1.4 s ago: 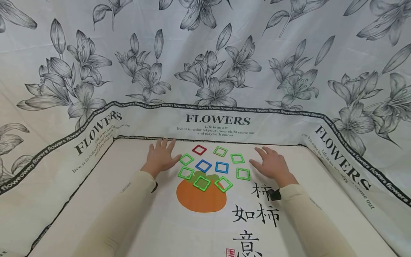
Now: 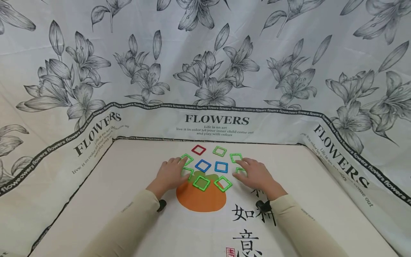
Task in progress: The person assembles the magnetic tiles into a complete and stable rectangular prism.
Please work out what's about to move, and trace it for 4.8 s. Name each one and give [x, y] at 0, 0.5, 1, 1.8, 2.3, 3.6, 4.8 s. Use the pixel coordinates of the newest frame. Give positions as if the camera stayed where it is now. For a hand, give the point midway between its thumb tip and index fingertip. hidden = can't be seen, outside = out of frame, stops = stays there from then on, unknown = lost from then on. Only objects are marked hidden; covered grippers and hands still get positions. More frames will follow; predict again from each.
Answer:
left hand: [195, 166] [200, 171] [206, 177] [212, 185] [213, 187] [215, 187] [216, 187]
right hand: [241, 167] [234, 172] [229, 177] [227, 182] [226, 185] [223, 183] [223, 184]

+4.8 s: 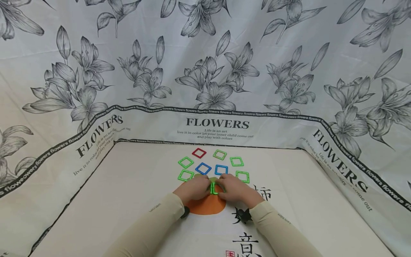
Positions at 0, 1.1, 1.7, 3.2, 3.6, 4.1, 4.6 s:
left hand: [216, 189] [216, 189] [205, 181] [198, 179] [196, 180] [198, 180] [200, 177]

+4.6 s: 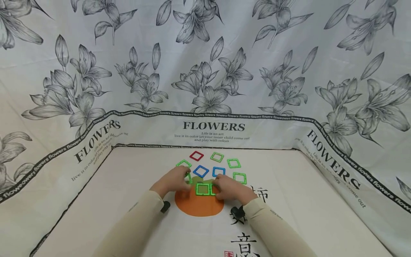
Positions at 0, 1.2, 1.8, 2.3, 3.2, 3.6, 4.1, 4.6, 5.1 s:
right hand: [220, 190] [219, 189] [219, 189] [219, 189] [219, 189] [219, 190] [219, 189] [225, 182] [235, 177]

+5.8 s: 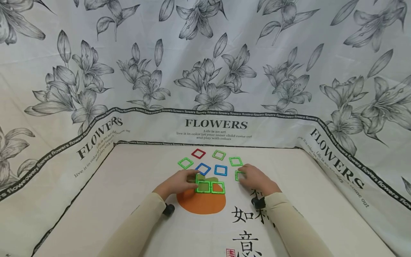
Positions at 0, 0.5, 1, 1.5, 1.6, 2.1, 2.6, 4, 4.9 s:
green square magnetic tile: [241, 176] [241, 176] [242, 176] [242, 175] [243, 175] [240, 177] [234, 177] [218, 186] [210, 188]
right hand: [245, 173] [248, 174] [249, 174] [247, 173] [248, 172] [247, 170] [241, 171] [225, 180] [218, 186]

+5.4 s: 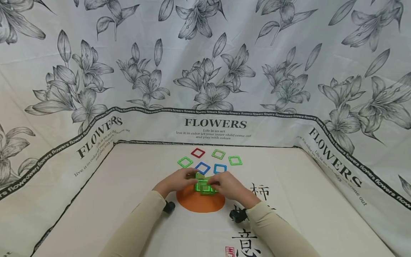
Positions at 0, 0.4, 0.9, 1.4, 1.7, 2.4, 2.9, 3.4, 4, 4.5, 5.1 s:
right hand: [215, 186] [213, 186] [212, 185] [211, 184] [211, 183] [210, 183] [210, 183] [212, 181] [223, 172] [230, 167] [239, 161]

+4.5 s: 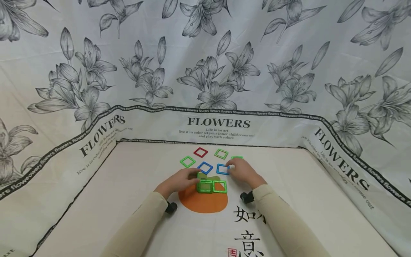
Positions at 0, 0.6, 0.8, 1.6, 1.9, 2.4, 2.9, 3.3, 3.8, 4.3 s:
green square magnetic tile: [238, 158] [237, 161] [237, 161] [237, 161] [238, 161] [240, 163] [241, 165] [242, 164] [243, 165] [241, 168]
right hand: [233, 167] [242, 161] [243, 160] [243, 159] [243, 159] [247, 163] stops

